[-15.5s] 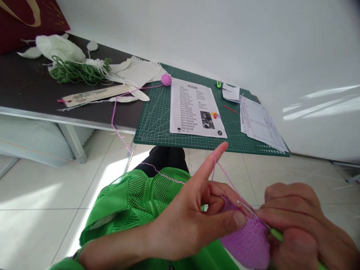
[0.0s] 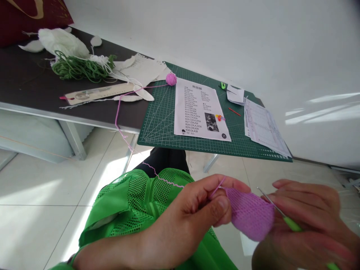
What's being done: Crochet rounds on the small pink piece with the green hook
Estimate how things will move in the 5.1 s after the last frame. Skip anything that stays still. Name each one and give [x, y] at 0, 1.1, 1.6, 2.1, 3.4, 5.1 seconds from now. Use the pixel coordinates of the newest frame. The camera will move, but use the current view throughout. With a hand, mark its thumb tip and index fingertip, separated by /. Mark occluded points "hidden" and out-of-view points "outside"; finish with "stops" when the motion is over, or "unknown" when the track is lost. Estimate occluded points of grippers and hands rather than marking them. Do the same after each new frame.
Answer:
small pink crochet piece: [251, 214] [239, 222] [242, 226] [242, 227] [213, 213] [205, 229]
green crochet hook: [294, 227] [269, 251] [263, 256] [262, 255] [257, 181] hidden
left hand: [244, 191]/[259, 197] [242, 227]/[225, 249] [232, 241]/[218, 251] [229, 243]/[215, 247] [206, 164]/[194, 186] unknown
right hand: [282, 224]/[266, 203] [246, 253]/[261, 239] [267, 257]/[261, 247] [280, 249]/[266, 244] [236, 206]/[206, 188] outside/[223, 253]

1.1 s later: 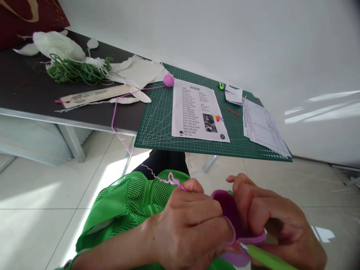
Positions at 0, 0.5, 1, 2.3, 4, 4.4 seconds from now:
small pink crochet piece: [236, 227] [239, 232] [239, 234] [210, 218] [202, 235] [210, 250]
green crochet hook: [267, 258] [261, 264] [260, 262] [255, 184] hidden [259, 256]
left hand: [239, 234]/[222, 257] [228, 250]/[215, 258] [225, 251]/[212, 254] [203, 167]/[191, 189] unknown
right hand: [244, 261]/[260, 245] [264, 266]/[259, 254] [278, 257]/[264, 250] [233, 211]/[203, 192] outside/[221, 260] outside/[234, 255]

